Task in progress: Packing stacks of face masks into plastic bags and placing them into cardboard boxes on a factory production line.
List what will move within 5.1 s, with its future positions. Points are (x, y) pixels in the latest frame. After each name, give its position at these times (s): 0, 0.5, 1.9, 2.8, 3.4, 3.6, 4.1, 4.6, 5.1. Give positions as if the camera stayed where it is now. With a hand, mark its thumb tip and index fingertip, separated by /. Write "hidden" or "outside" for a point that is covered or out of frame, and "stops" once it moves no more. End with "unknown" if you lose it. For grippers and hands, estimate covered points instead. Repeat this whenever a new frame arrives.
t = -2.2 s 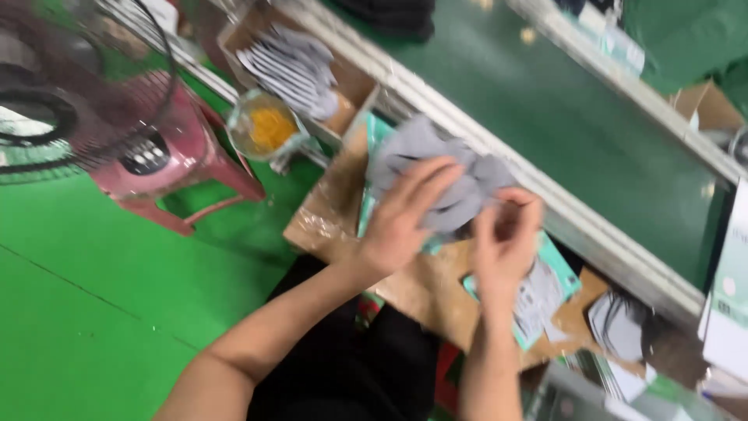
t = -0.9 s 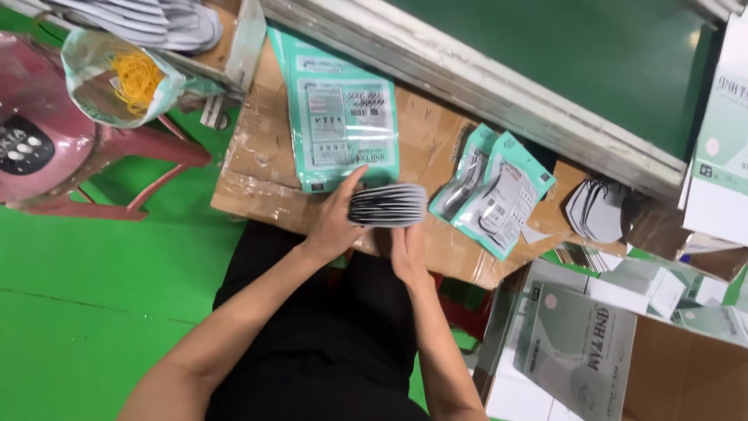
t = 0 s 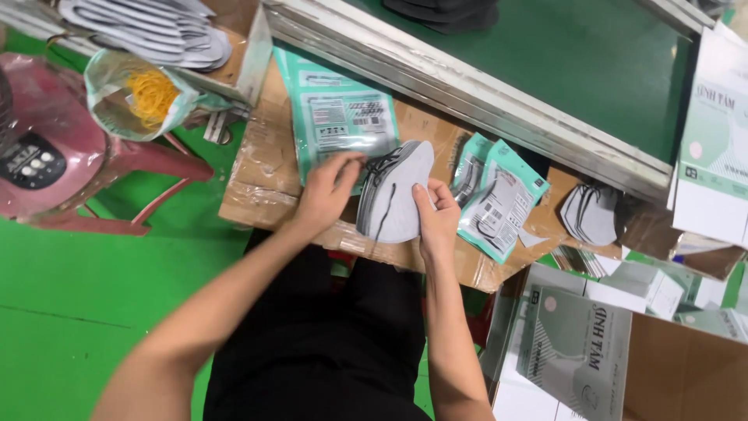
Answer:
stack of grey masks: (395, 193) (424, 204) (428, 225) (394, 204) (384, 196) (387, 211) (402, 217) (439, 163) hidden
single grey mask: hidden (578, 212) (605, 214) (586, 227) stops
teal plastic mask bag: (347, 134) (359, 138) (359, 138) (359, 138) (356, 124) (363, 126) (396, 138) (427, 159) (415, 232)
left hand: (354, 184)/(361, 168) (404, 227)/(402, 205) (415, 239)/(410, 219) (380, 216)/(387, 171) (360, 179)/(374, 162) (366, 173)/(373, 164) (389, 194)/(382, 167) (421, 234)/(421, 221) (454, 243)/(465, 225)
right hand: (415, 186)/(411, 178) (590, 227)/(590, 224) (585, 225)/(595, 228) (402, 219)/(419, 195) (408, 184)/(411, 176) (402, 192)/(405, 188) (422, 189)/(448, 177) (434, 227)/(431, 219) (434, 261)/(441, 252)

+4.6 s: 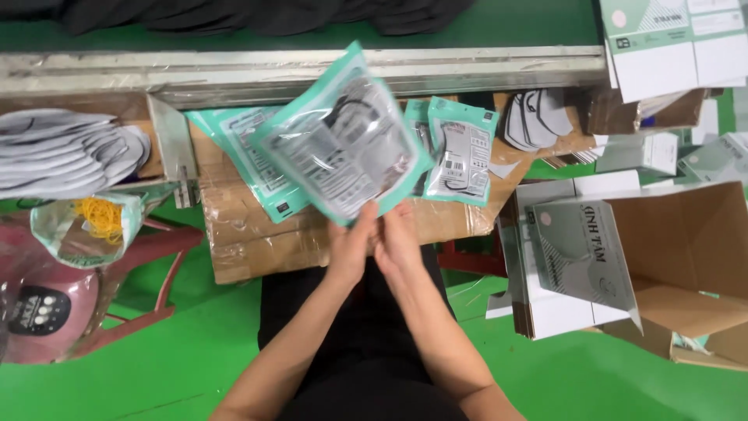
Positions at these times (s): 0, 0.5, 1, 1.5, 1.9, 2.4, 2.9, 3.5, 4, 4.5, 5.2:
teal plastic mask bag: (342, 138) (348, 221) (411, 223) (432, 201) (429, 166) (549, 287) hidden hidden hidden hidden hidden
teal bag of grey masks: (459, 152) (459, 152) (459, 152) (459, 152) (457, 131) (602, 263) hidden hidden hidden hidden hidden
teal bag of grey masks: (418, 138) (418, 138) (418, 138) (418, 138) (418, 120) (592, 230) hidden hidden hidden hidden hidden
stack of black masks: hidden hidden hidden hidden hidden hidden outside (538, 53) (462, 122) (280, 91) (280, 175)
single black mask: hidden hidden hidden hidden hidden hidden hidden hidden hidden (303, 156) (391, 126)
left hand: (372, 210)/(369, 197) (382, 217)/(382, 195) (372, 199)/(371, 195) (430, 174)/(425, 176) (417, 154)/(408, 140) (494, 227)/(492, 183) (507, 49)/outside (502, 45)/(547, 18) (421, 155)/(444, 123) (325, 182)/(339, 165) (288, 193)/(274, 178)
right hand: (384, 196)/(379, 190) (391, 232)/(393, 221) (464, 204)/(468, 198) (469, 207)/(465, 189) (453, 177)/(464, 167) (627, 328)/(647, 289) outside (621, 31)/(639, 7) outside unknown

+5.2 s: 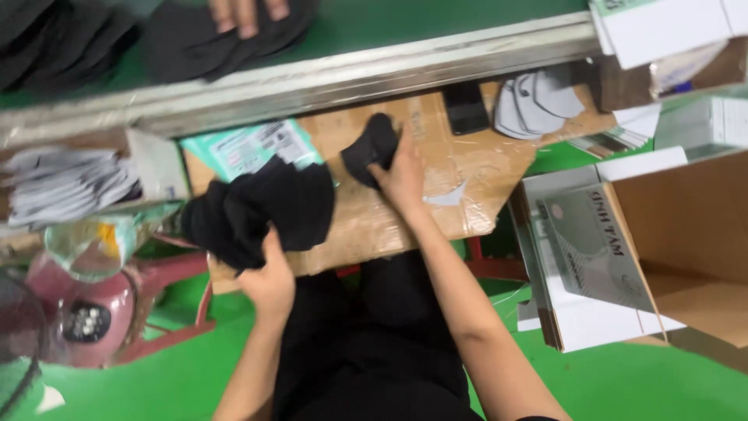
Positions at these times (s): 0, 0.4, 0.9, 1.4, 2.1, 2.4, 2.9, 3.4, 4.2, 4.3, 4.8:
stack of black masks: (259, 210) (340, 183) (360, 187) (382, 194) (362, 195) (320, 213) (343, 214) (380, 137) (372, 255) (376, 250) (415, 223)
teal plastic mask bag: (257, 150) (257, 150) (257, 150) (257, 150) (273, 178) (263, 177) (312, 171) (371, 152) (385, 249) (388, 244) (427, 220)
flat white and green cartons: (672, 26) (672, 26) (672, 26) (672, 26) (672, 26) (672, 26) (672, 26) (672, 26) outside outside outside
left hand: (270, 225)/(258, 214) (348, 196)/(316, 174) (367, 215)/(341, 161) (377, 215)/(358, 168) (288, 211)/(287, 201) (284, 206)/(283, 200) (312, 214)/(286, 197) (378, 215)/(376, 201) (348, 215)/(347, 205) (357, 216)/(358, 206) (400, 189)/(403, 182)
right hand: (379, 164)/(413, 123) (367, 225)/(358, 183) (375, 209)/(395, 142) (403, 219)/(423, 163) (390, 178)/(394, 164) (333, 192)/(333, 183) (359, 193)/(364, 177) (393, 200)/(385, 196) (630, 74)/(655, 26) (628, 67)/(646, 25) (541, 53)/(566, 8)

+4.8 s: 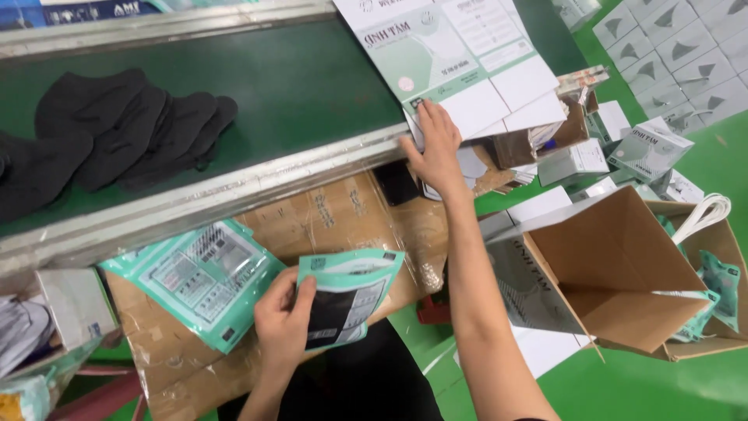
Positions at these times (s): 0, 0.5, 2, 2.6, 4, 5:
teal plastic mask bag: (347, 298) (349, 301) (372, 256) stops
flat white and green cartons: (450, 61) (436, 91) stops
stack of black masks: (134, 126) (134, 126) (252, 325) (238, 344) (218, 364) (260, 329)
teal plastic mask bag: (205, 281) (205, 281) (205, 281) (205, 281) (187, 303) (285, 295)
left hand: (313, 280)/(316, 271) (309, 276)/(311, 271) (288, 339)/(228, 289) (289, 351)/(230, 298) (202, 347)/(196, 339) (310, 377)/(306, 357)
right hand: (412, 139)/(421, 106) (387, 248)/(383, 247) (291, 334)/(295, 251) (289, 349)/(294, 263) (253, 319)/(263, 311) (314, 313)/(314, 309)

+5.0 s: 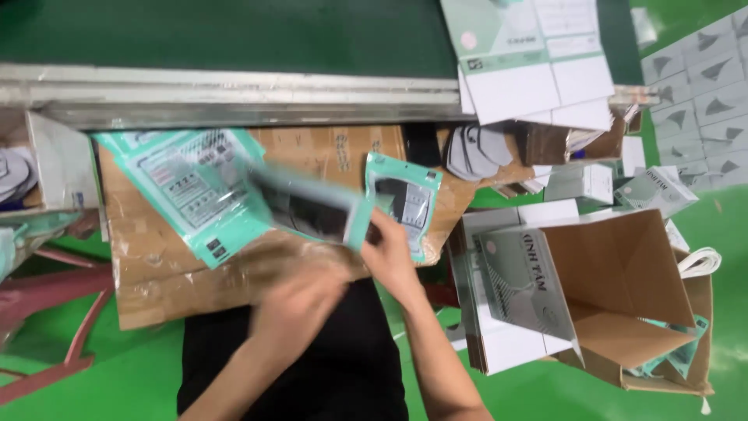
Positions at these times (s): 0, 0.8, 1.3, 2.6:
flat white and green cartons: (532, 53) (532, 53) (532, 53) (517, 35)
stack of black masks: (318, 213) (347, 241) hidden hidden
teal plastic mask bag: (310, 206) (362, 229) (362, 210) (362, 210)
left hand: (339, 280)/(337, 261) (340, 206)/(339, 201) (434, 123)/(427, 68) (458, 39)/outside
right hand: (347, 227)/(347, 223) (400, 205)/(397, 200) (511, 115)/(531, 106) (569, 88)/(586, 101)

